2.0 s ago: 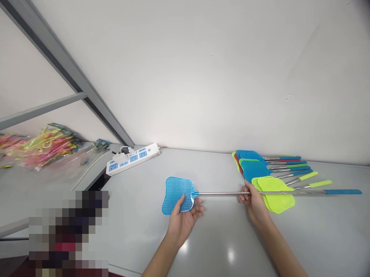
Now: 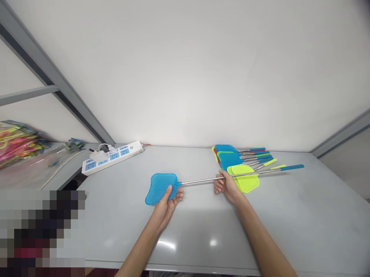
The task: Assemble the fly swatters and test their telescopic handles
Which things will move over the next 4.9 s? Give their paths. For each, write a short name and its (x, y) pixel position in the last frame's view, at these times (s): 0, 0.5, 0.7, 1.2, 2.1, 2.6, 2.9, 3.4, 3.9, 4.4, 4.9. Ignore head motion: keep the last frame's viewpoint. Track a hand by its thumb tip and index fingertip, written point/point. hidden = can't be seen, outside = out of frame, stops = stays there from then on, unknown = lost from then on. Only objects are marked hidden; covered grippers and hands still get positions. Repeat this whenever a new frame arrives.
blue fly swatter with telescopic metal handle: (210, 180) (209, 184) (209, 184) (209, 185) (209, 186) (207, 187) (207, 187) (207, 188) (209, 186) (205, 188) (205, 189)
right hand: (220, 171)/(224, 182) (214, 178)/(222, 190) (212, 179)/(219, 191) (212, 178)/(218, 192) (210, 179)/(213, 193) (208, 181)/(211, 196) (207, 182)/(209, 197) (206, 183)/(207, 198) (207, 181)/(206, 197) (205, 182)/(203, 199) (203, 183)/(199, 202)

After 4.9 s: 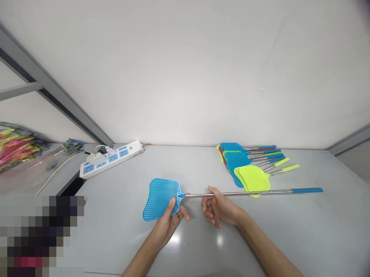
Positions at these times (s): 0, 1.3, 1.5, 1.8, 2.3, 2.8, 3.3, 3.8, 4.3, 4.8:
blue fly swatter with telescopic metal handle: (212, 195) (219, 197) (220, 196) (220, 193) (216, 186) (216, 186) (216, 185) (215, 186) (213, 188) (212, 188)
left hand: (176, 199)/(188, 195) (178, 199)/(191, 195) (178, 198)/(190, 194) (179, 196)/(189, 193) (174, 192)/(181, 188) (175, 191)/(183, 185) (177, 189)/(185, 185) (176, 190)/(185, 188) (173, 193)/(184, 192) (171, 193)/(189, 196)
right hand: (209, 187)/(205, 210) (205, 190)/(199, 212) (205, 189)/(198, 211) (207, 186)/(200, 204) (225, 174)/(216, 184) (227, 177)/(221, 184) (226, 177)/(222, 182) (226, 177)/(221, 183) stops

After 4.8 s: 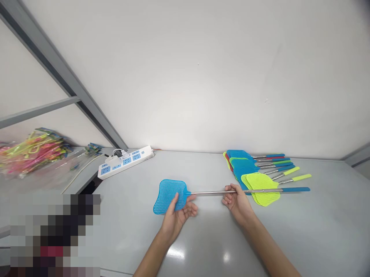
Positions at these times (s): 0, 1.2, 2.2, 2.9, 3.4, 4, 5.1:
left hand: (180, 195)/(196, 199) (202, 192)/(199, 199) (203, 198)/(202, 206) (207, 196)/(206, 205) (200, 196)/(199, 201) (202, 198)/(199, 206) (202, 195)/(199, 205)
right hand: (231, 184)/(229, 190) (229, 182)/(220, 189) (218, 189)/(217, 208) (218, 187)/(212, 202) (221, 184)/(219, 198) (222, 182)/(219, 195) (223, 183)/(223, 197)

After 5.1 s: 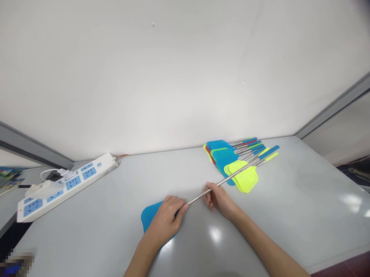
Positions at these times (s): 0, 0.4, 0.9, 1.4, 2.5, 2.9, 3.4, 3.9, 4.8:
blue fly swatter with telescopic metal handle: (206, 192) (207, 192) (210, 190) (220, 179) (215, 185) (213, 184) (220, 181) (219, 177) (214, 173)
left hand: (188, 206)/(185, 218) (188, 206)/(186, 217) (194, 204)/(191, 214) (206, 193)/(205, 200) (197, 199)/(195, 211) (197, 197)/(196, 206) (199, 200)/(200, 204) (199, 200)/(198, 206) (196, 199)/(196, 212)
right hand: (208, 184)/(210, 200) (209, 184)/(210, 198) (211, 181)/(214, 194) (231, 160)/(234, 168) (224, 166)/(227, 182) (224, 165)/(227, 179) (238, 158)/(239, 169) (239, 148)/(239, 154) (224, 148)/(229, 164)

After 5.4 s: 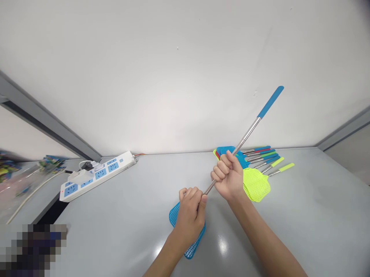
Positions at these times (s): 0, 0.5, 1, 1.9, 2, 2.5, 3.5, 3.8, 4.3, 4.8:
blue fly swatter with telescopic metal handle: (218, 178) (239, 168) (241, 164) (235, 162) (233, 165) (229, 168) (202, 176) (200, 175) (188, 185) (186, 190)
left hand: (204, 197)/(203, 210) (189, 185)/(182, 174) (200, 188)/(205, 187) (191, 182)/(197, 180) (188, 180)/(194, 179) (166, 176)/(177, 173) (177, 178)/(185, 169) (173, 177)/(180, 169) (181, 179)/(192, 178) (189, 181)/(201, 177)
right hand: (227, 152)/(230, 168) (257, 144)/(257, 161) (258, 142)/(257, 159) (252, 141)/(253, 150) (260, 141)/(261, 149) (265, 150)/(270, 156) (240, 160)/(242, 165) (238, 160)/(241, 165) (225, 165)/(227, 169) (217, 170)/(220, 176)

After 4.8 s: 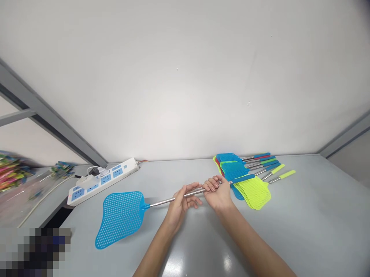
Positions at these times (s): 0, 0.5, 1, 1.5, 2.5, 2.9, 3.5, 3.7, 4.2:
blue fly swatter with telescopic metal handle: (185, 195) (187, 201) (194, 204) (196, 207) (201, 196) (199, 202) (197, 207) (197, 209) (196, 210)
left hand: (188, 186)/(199, 183) (192, 191)/(203, 185) (196, 194)/(208, 187) (197, 195)/(207, 187) (208, 205)/(212, 192) (202, 201)/(203, 206) (200, 207)/(203, 213) (200, 209)/(204, 215) (200, 213)/(205, 217)
right hand: (215, 177)/(218, 182) (219, 181)/(221, 188) (227, 180)/(226, 189) (229, 184)/(227, 196) (237, 184)/(235, 192) (233, 187)/(230, 196) (234, 190)/(229, 203) (232, 190)/(228, 204) (229, 192)/(225, 206)

